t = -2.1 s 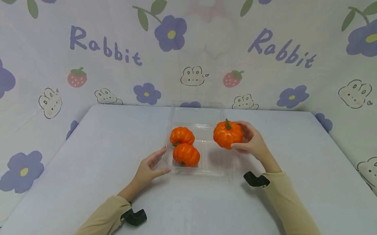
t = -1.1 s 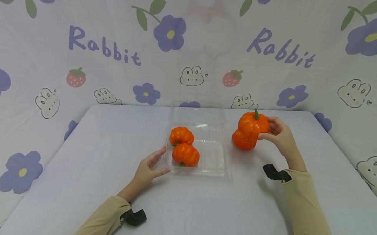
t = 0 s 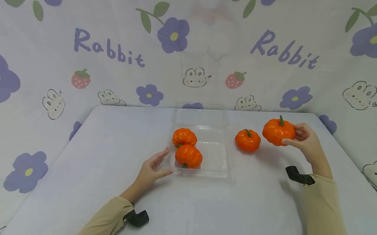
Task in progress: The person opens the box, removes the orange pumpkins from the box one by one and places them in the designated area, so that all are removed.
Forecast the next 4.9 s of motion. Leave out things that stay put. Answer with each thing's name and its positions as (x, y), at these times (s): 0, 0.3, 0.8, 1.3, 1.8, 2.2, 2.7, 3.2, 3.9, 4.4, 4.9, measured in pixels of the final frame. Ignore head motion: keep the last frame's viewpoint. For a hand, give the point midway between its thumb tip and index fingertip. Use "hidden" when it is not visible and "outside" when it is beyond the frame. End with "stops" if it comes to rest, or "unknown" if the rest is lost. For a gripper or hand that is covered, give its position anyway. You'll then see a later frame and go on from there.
orange pumpkin: (279, 132) (280, 134) (281, 137) (277, 142) stops
right hand: (281, 132) (284, 135) (284, 138) (280, 142) stops

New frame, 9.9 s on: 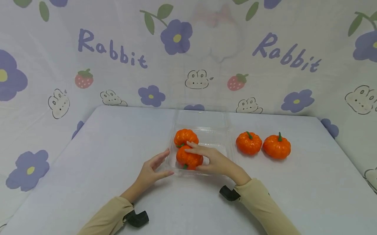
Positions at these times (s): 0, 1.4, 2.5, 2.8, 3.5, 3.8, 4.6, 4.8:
right hand: (195, 156) (200, 153) (201, 151) (202, 151) (204, 149) stops

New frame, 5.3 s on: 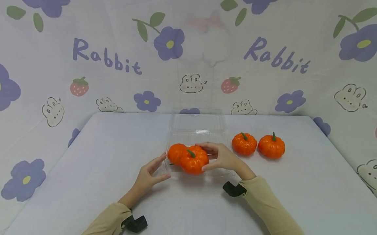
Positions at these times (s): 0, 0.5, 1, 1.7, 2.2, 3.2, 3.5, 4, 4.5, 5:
orange pumpkin: (194, 160) (196, 160) (203, 156) (210, 155) (221, 154) (238, 153) (241, 155) (247, 156) (249, 159) (251, 162)
right hand: (202, 152) (204, 152) (211, 150) (218, 149) (227, 149) (245, 150) (247, 151) (252, 152) (253, 155) (255, 158)

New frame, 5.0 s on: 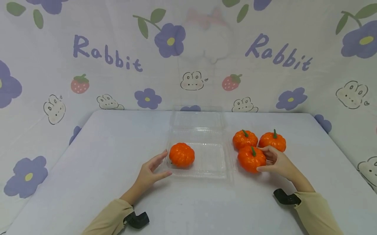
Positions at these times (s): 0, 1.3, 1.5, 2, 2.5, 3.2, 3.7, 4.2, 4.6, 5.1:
right hand: (256, 155) (255, 156) (254, 156) (254, 156) (254, 155) (263, 142) (261, 137) (249, 137) (242, 136) (224, 133)

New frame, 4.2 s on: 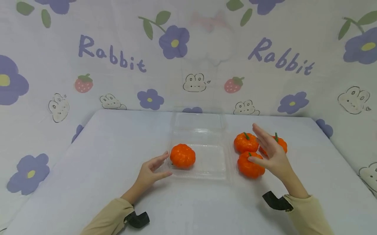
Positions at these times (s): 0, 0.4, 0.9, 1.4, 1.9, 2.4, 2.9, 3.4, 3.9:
right hand: (251, 139) (243, 138) (226, 135) (208, 134) (196, 135) (189, 143) (184, 150) (184, 153) (188, 150)

